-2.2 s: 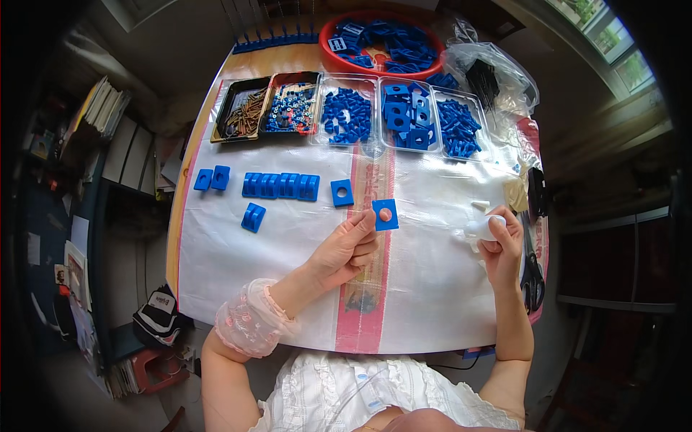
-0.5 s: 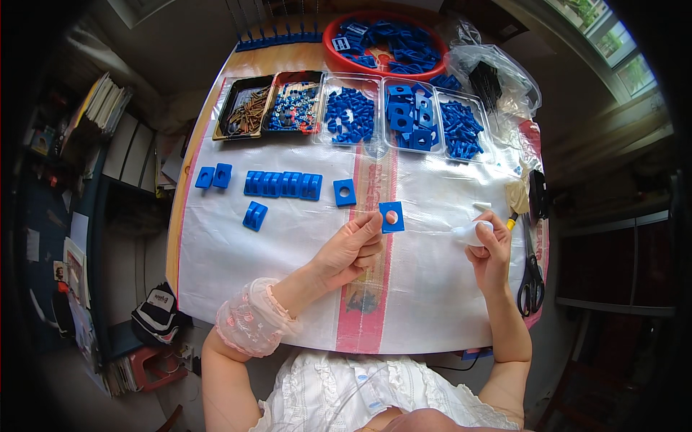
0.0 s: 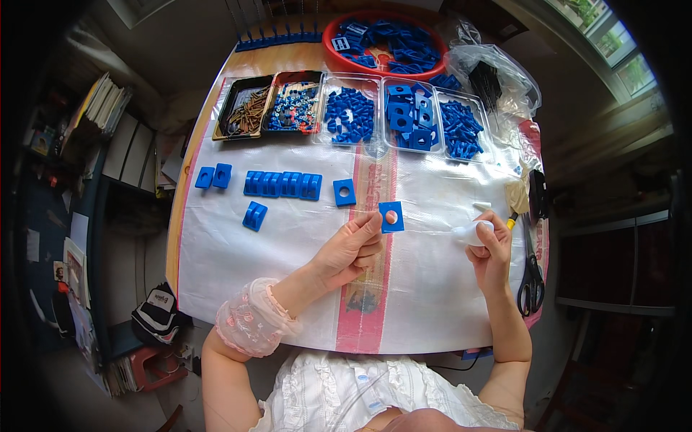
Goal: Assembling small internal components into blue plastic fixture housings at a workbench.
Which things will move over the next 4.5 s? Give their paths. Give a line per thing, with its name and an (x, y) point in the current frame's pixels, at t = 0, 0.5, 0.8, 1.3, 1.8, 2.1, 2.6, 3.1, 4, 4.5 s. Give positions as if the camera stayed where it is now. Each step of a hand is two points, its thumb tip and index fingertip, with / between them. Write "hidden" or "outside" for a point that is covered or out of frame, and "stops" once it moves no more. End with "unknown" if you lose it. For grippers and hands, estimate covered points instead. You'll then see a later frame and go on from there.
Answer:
small white glue bottle: (472, 232) (473, 232) (473, 232) (473, 232) (473, 232) (473, 233) (473, 232) (475, 231) (480, 229) (483, 218)

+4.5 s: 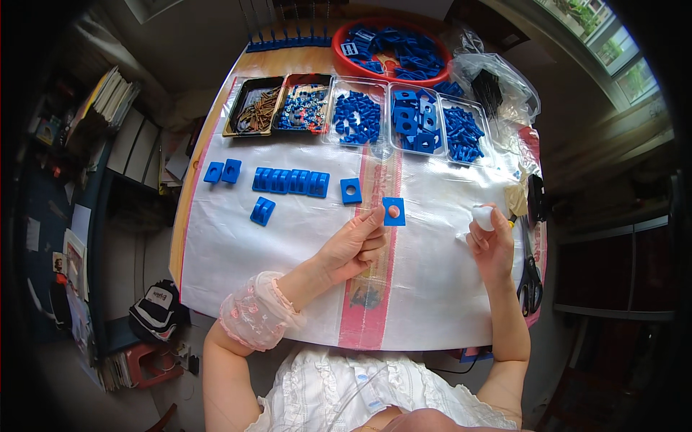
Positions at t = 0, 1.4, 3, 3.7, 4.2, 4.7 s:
small white glue bottle: (483, 218) (475, 231) stops
right hand: (496, 208)/(484, 212) (482, 224)/(478, 227) stops

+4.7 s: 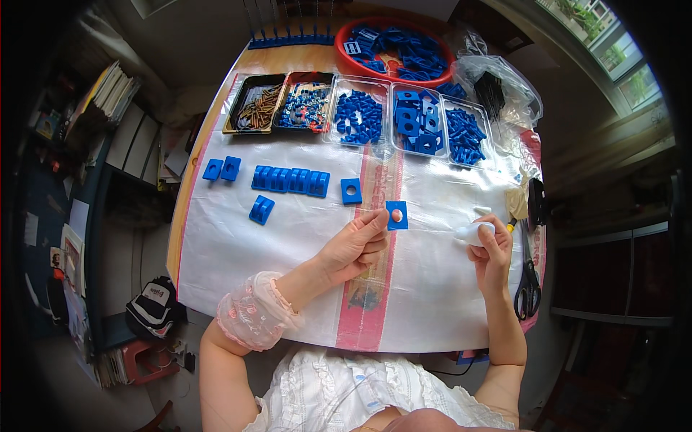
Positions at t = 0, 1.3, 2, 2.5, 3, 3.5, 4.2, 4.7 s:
small white glue bottle: (476, 233) (526, 189) (471, 192) (469, 191) stops
right hand: (484, 226)/(478, 230) (511, 190)/(508, 178) (452, 193)/(459, 181) (450, 195)/(465, 190) (456, 198)/(468, 173) (421, 254)/(425, 210) (400, 239)/(389, 194) (399, 242)/(391, 196)

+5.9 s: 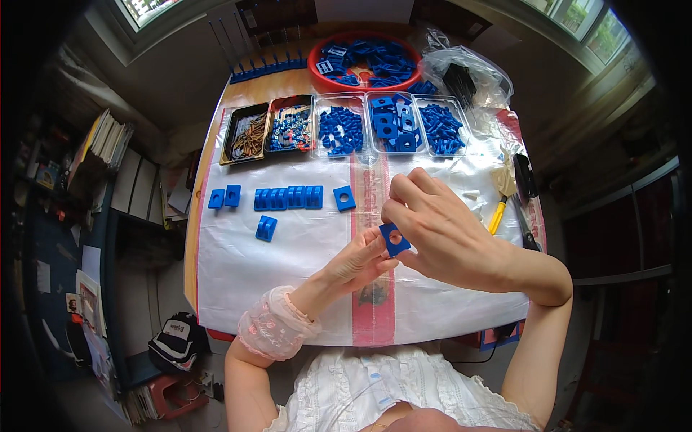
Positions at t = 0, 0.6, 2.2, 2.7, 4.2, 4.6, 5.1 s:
blue square plate with round hole: (395, 238) (408, 219) (387, 221) stops
blue ribbed plastic bracket: (266, 228) (266, 228) (383, 224) (383, 226) hidden hidden hidden
left hand: (381, 232)/(400, 233) (388, 228)/(397, 237) (369, 216)/(388, 218) (370, 220)/(390, 220) stops
right hand: (407, 245)/(402, 218) (415, 234)/(416, 207) (397, 233)/(391, 208) (395, 236)/(388, 210) stops

